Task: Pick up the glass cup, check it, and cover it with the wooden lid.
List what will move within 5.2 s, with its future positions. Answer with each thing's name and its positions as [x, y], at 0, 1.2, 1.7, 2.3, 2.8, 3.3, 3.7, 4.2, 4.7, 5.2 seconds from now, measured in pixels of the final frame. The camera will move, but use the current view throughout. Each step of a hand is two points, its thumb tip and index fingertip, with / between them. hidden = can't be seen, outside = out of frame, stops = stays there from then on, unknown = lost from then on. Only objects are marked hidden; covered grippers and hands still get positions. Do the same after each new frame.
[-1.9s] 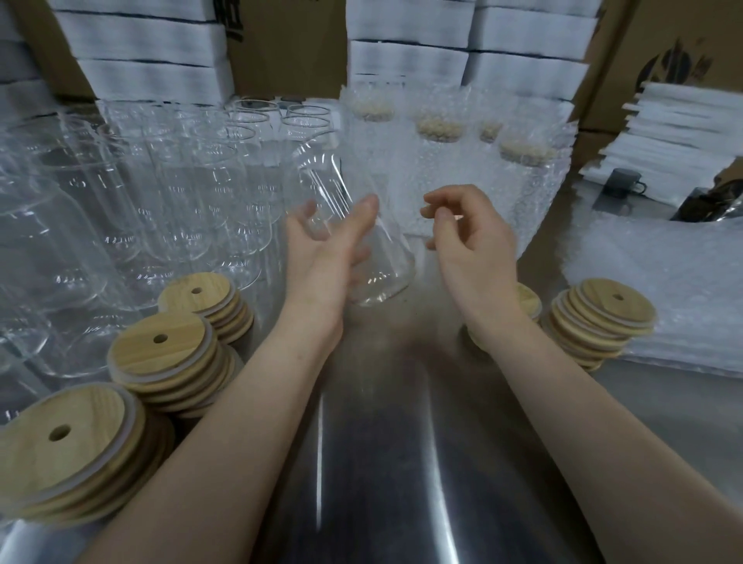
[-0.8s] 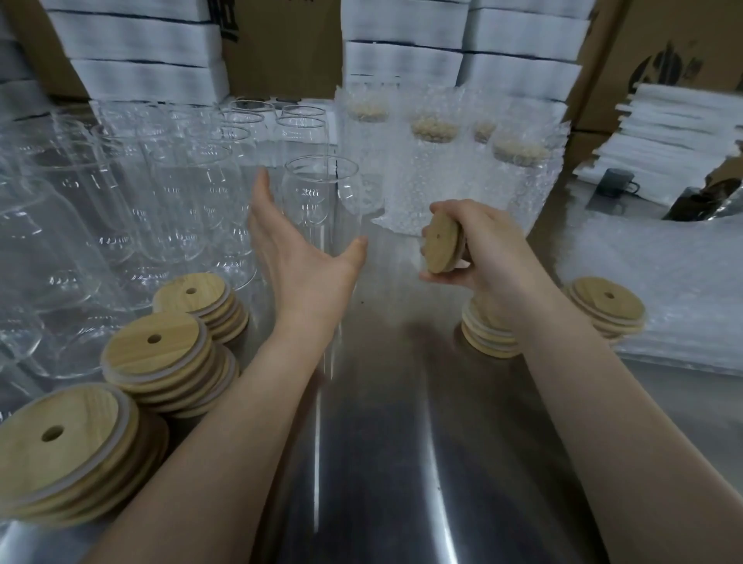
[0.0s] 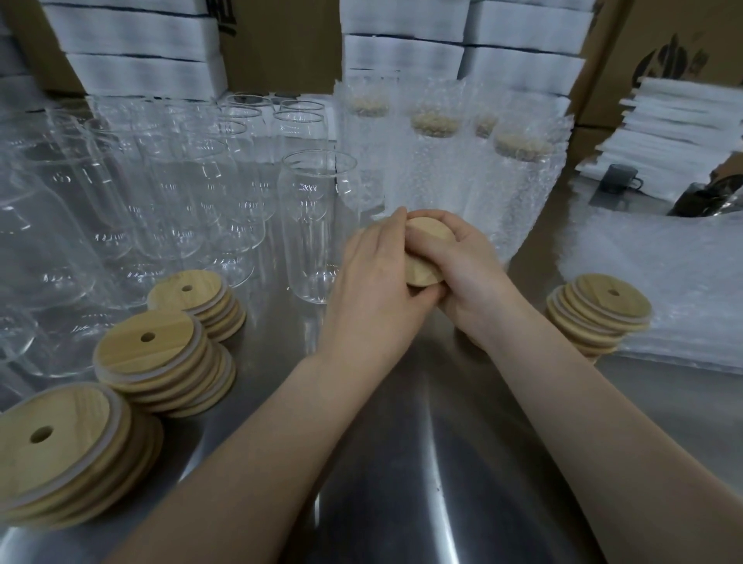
clear glass cup: [319, 227] [319, 227] [319, 227] [319, 227] [319, 227] [319, 227] [320, 224] [364, 227] [360, 229] [355, 228]
round wooden lid: [425, 250] [425, 246] [403, 228] [413, 230] [410, 226] [421, 221] [428, 219] [438, 175] [418, 185] [409, 187]
left hand: [438, 280]/[403, 205] [436, 283]/[423, 209] [386, 211]/[415, 224] [376, 215]/[413, 225] [375, 208]/[416, 225] [350, 190]/[301, 147] [370, 226]/[291, 199] [395, 264]/[344, 184] [398, 265]/[349, 177] [394, 260]/[344, 176]
right hand: [396, 229]/[404, 219] [404, 219]/[402, 216] [396, 232]/[395, 194] [427, 201]/[410, 202] [389, 219]/[422, 202] [444, 181]/[418, 203] [446, 192]/[426, 178] [442, 179]/[440, 131] [422, 200]/[418, 153] [415, 201]/[408, 157]

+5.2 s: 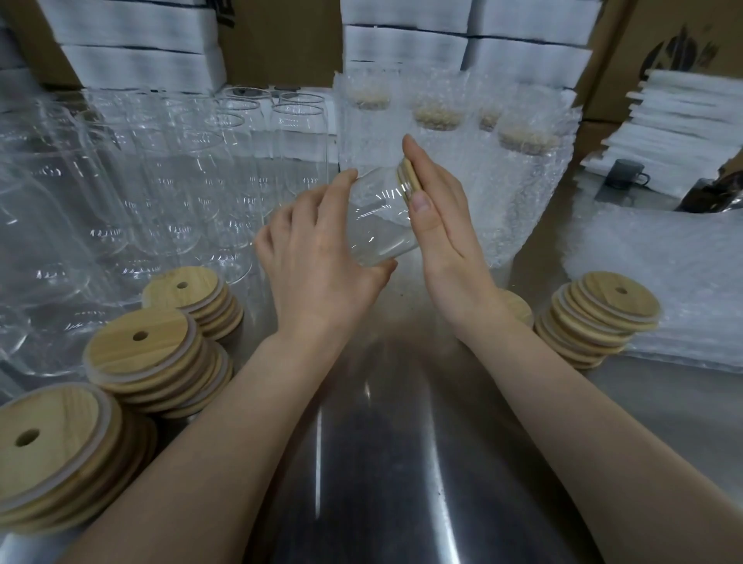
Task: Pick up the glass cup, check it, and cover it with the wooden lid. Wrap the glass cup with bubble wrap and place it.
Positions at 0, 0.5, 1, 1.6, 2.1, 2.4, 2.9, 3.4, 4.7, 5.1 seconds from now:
clear glass cup: [354, 223] [335, 214] [317, 216] [293, 219] [293, 219] [293, 219] [293, 219] [293, 219] [312, 183] [422, 190]
round wooden lid: [410, 180] [358, 154] [328, 150] [288, 145] [288, 145] [288, 145] [288, 145] [288, 145] [340, 111] [504, 109]
bubble wrap bag: hidden hidden hidden hidden [514, 180] [421, 184] [393, 210] [383, 224] [383, 278] [407, 256]
left hand: [394, 256]/[343, 170] [378, 229]/[294, 169] unknown
right hand: [416, 195]/[410, 150] [546, 162]/[512, 144] unknown

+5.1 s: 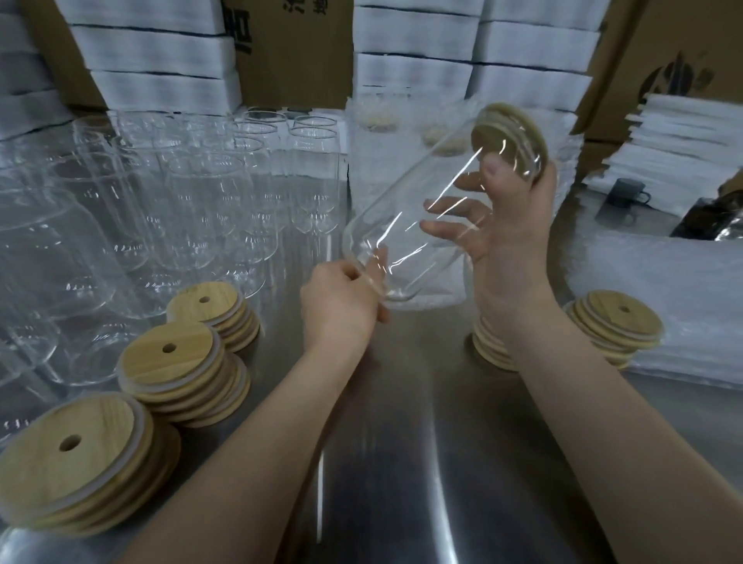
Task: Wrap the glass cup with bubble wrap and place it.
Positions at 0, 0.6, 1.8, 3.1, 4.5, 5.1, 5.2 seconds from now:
clear glass cup: [435, 215] [457, 211] [430, 220] [412, 225] [380, 253] [381, 265] [382, 265]
round wooden lid: [511, 142] [523, 146] [477, 167] [444, 162] [380, 186] [385, 195] [384, 196]
bubble wrap bag: [418, 273] [416, 281] [409, 249] [397, 236] [384, 240] [382, 250] [382, 250]
left hand: [382, 237]/[388, 289] [364, 228]/[362, 278] [440, 260]/[381, 176] [427, 257]/[376, 193] [374, 208]/[349, 175] [326, 189]/[336, 183] [329, 181]/[341, 183]
right hand: [484, 156]/[497, 147] [470, 176]/[531, 142] [422, 199]/[482, 159] [393, 212]/[455, 155] [428, 214]/[420, 191] [443, 182]/[449, 189] [440, 189]/[447, 189]

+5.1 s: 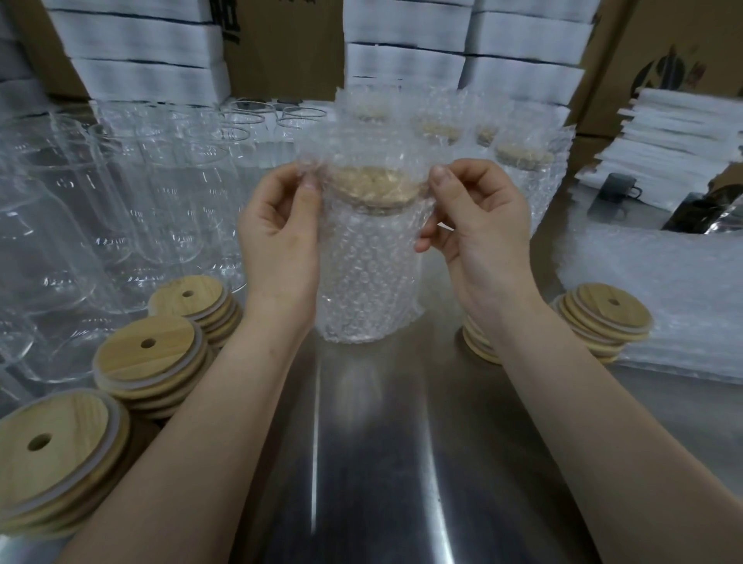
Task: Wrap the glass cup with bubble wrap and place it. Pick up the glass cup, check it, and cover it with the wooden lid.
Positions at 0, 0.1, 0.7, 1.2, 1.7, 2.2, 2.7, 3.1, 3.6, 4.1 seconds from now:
clear glass cup: [369, 258] [370, 258] [367, 261] [367, 257] [363, 250] [373, 233] [431, 203] [435, 207] [441, 214] [450, 205]
round wooden lid: [373, 186] [372, 187] [371, 187] [371, 179] [365, 174] [378, 167] [443, 138] [446, 142] [452, 145] [461, 147]
bubble wrap bag: [369, 242] [370, 242] [367, 248] [367, 252] [363, 247] [373, 233] [431, 203] [435, 207] [441, 214] [453, 197]
left hand: [311, 179]/[322, 173] [314, 171]/[327, 173] [308, 171]/[316, 142] [310, 206]/[326, 181] [336, 198]/[302, 184] [372, 230]/[339, 187] [406, 268]/[399, 225] [401, 281]/[400, 254] [404, 286]/[407, 265] [363, 266]/[374, 272]
right hand: [432, 173]/[438, 180] [429, 180]/[436, 180] [429, 193]/[423, 177] [418, 212]/[412, 193] [379, 193]/[400, 169] [326, 201]/[390, 165] [411, 153]/[463, 136] [414, 156]/[460, 132] [428, 184]/[450, 146] [330, 140]/[327, 100]

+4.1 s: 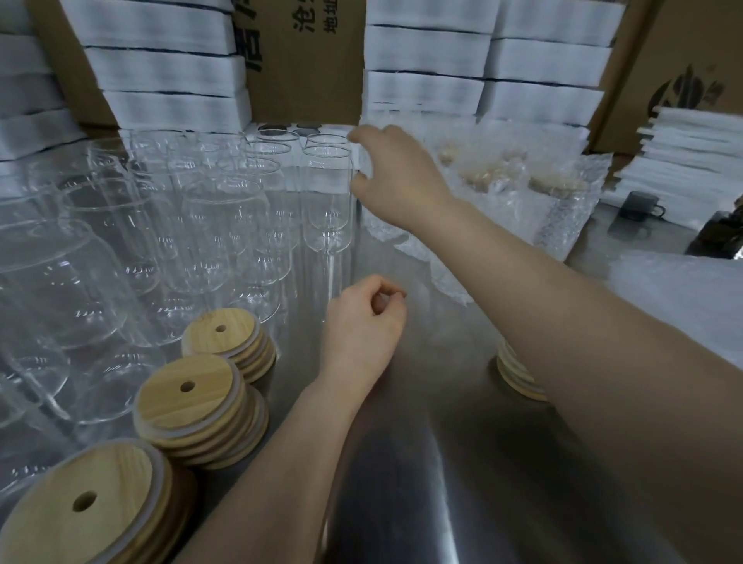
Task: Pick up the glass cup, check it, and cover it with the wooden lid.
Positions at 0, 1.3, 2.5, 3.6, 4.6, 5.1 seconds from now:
clear glass cup: [329, 199] [388, 247] [415, 251] [402, 249] [378, 254] [393, 254]
left hand: [393, 296]/[405, 302] [410, 266]/[348, 220] [381, 272]/[393, 251] [408, 255]/[400, 255] [391, 247]/[383, 247] [370, 233]/[404, 235]
right hand: [360, 170]/[356, 131] [428, 225]/[445, 183] [419, 258]/[418, 251] [430, 252]/[426, 244] [417, 259]/[413, 233] [407, 256]/[388, 256]

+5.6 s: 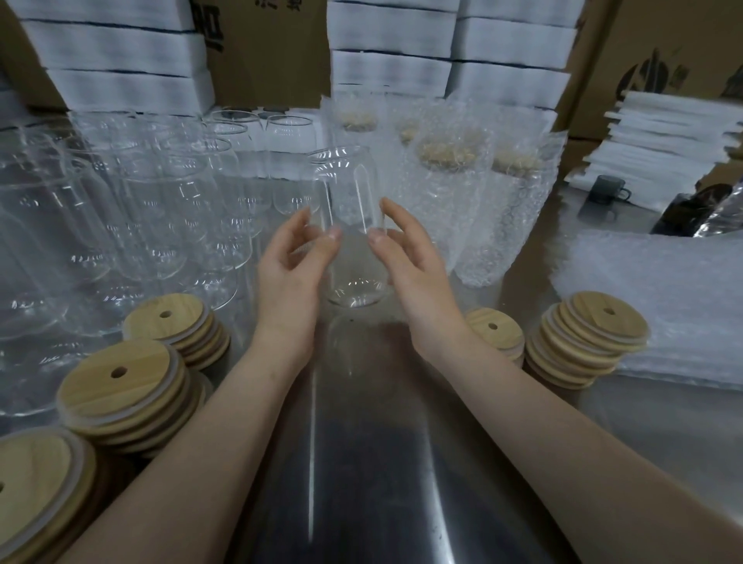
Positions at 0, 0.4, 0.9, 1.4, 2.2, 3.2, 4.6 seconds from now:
clear glass cup: [349, 227] [335, 237] [357, 232] [344, 235] [368, 243] [350, 229] [374, 262]
left hand: [338, 228]/[317, 208] [332, 229]/[326, 225] [339, 227]/[328, 209] [382, 265]/[328, 208] [385, 274]/[342, 203] [382, 259]/[309, 182] [359, 215]/[363, 225]
right hand: [360, 234]/[374, 199] [372, 236]/[370, 210] [351, 254]/[379, 220] [390, 241]/[366, 212] [413, 208]/[385, 219] [380, 245]/[363, 194] [423, 205]/[368, 215]

